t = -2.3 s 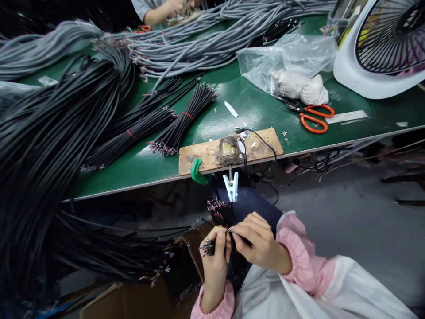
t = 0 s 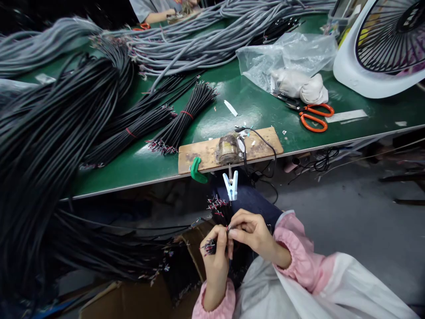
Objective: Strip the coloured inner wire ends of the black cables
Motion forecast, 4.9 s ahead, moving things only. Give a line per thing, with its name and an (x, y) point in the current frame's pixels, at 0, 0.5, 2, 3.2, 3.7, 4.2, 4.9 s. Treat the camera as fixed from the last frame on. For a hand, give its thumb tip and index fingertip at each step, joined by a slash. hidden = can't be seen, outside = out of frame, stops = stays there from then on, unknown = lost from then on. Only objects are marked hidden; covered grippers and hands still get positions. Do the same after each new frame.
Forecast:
left hand: (222, 227)/(229, 245) (226, 227)/(231, 243) (227, 232)/(226, 229) (230, 237)/(233, 236) (222, 233)/(222, 222) (220, 231)/(221, 222) (223, 233)/(224, 241)
right hand: (227, 234)/(227, 232) (230, 232)/(234, 230) (230, 231)/(228, 233) (232, 230)/(230, 233) (227, 237)/(223, 234) (218, 232)/(223, 232) (227, 228)/(222, 228)

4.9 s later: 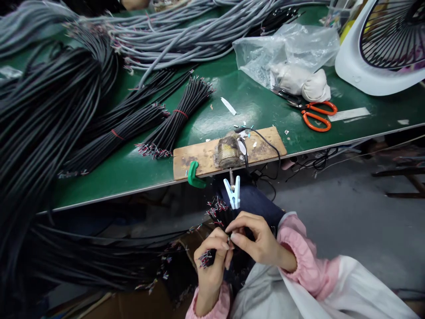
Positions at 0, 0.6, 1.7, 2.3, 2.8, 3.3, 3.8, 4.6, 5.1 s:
bunch of black cables with coloured wire ends: (210, 256) (213, 260) (217, 258) (216, 259) (218, 261) (219, 260) (222, 260) (219, 260) (218, 259)
left hand: (226, 242)/(227, 250) (230, 246)/(230, 259) (230, 238)/(229, 238) (231, 239)/(227, 238) (234, 239)/(231, 241) (234, 240)/(230, 242) (235, 240)/(232, 242) (233, 238)/(231, 242) (231, 238)/(229, 239)
right hand: (230, 237)/(224, 237) (238, 230)/(234, 235) (232, 237)/(234, 243) (242, 228)/(238, 230) (240, 239)/(238, 243) (238, 239)/(237, 225) (241, 239)/(239, 222) (241, 235)/(237, 230) (241, 232)/(237, 227)

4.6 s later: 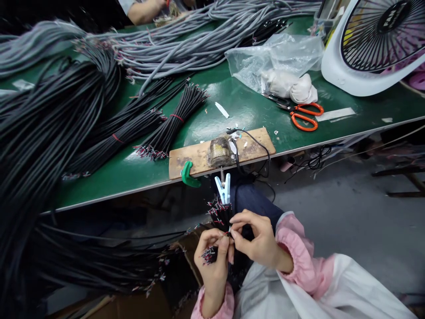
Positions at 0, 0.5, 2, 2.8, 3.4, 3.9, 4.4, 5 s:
bunch of black cables with coloured wire ends: (211, 254) (210, 254) (211, 253) (214, 255) (203, 235) (207, 223) (206, 230) (226, 246)
left hand: (225, 234)/(223, 238) (224, 234)/(222, 235) (225, 237)/(224, 241) (231, 239)/(235, 244) (221, 217)/(223, 221) (226, 208)/(228, 213) (226, 213)/(229, 219) (233, 233)/(235, 227)
right hand: (233, 231)/(228, 225) (234, 228)/(230, 224) (227, 238)/(227, 238) (232, 232)/(233, 236) (233, 176)/(209, 197) (222, 176)/(218, 191) (237, 185)/(226, 200) (234, 205)/(234, 206)

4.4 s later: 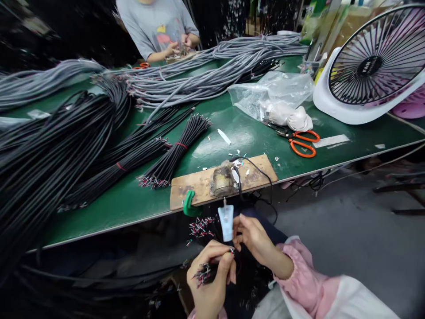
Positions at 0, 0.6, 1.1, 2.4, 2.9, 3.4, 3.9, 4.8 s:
bunch of black cables with coloured wire ends: (207, 272) (228, 289) (224, 293) (221, 287) (219, 286) stops
left hand: (229, 249)/(232, 256) (235, 271)/(238, 263) (237, 272)/(241, 278) (237, 263)/(239, 279) (234, 262)/(238, 267) (235, 264)/(237, 276) (235, 263)/(239, 271) (233, 266)/(237, 283)
right hand: (239, 214)/(228, 231) (237, 238)/(236, 237) (235, 252)/(230, 255) (238, 259)/(236, 264) (236, 259)/(231, 260) (236, 261)/(236, 267) (234, 265)/(231, 263) (235, 270)/(237, 271)

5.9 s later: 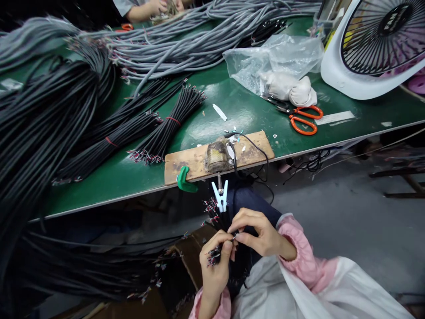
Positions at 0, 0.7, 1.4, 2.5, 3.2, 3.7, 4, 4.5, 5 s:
bunch of black cables with coloured wire ends: (216, 255) (197, 242) (204, 232) (218, 248) (216, 252) stops
left hand: (230, 236)/(236, 245) (217, 222)/(221, 230) (223, 215)/(227, 221) (223, 235)/(230, 238) (229, 238)/(233, 242) (229, 238)/(235, 249) stops
right hand: (234, 238)/(228, 236) (229, 183)/(205, 198) (230, 175)/(209, 198) (230, 221)/(226, 219) (230, 230)/(222, 234) (236, 230)/(230, 235) stops

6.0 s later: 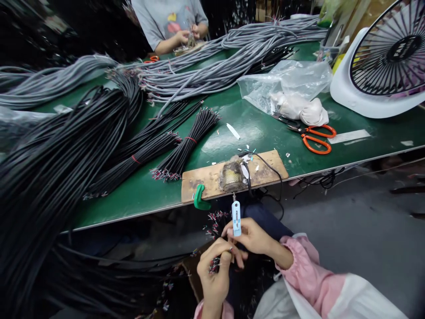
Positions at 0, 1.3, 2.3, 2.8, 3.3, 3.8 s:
bunch of black cables with coloured wire ends: (215, 265) (219, 270) (214, 266) (216, 261) (217, 257) (219, 277)
right hand: (225, 233)/(222, 238) (239, 260)/(234, 252) (247, 207)/(228, 228) (239, 203)/(228, 225) (241, 200)/(226, 222) (247, 239)/(236, 249)

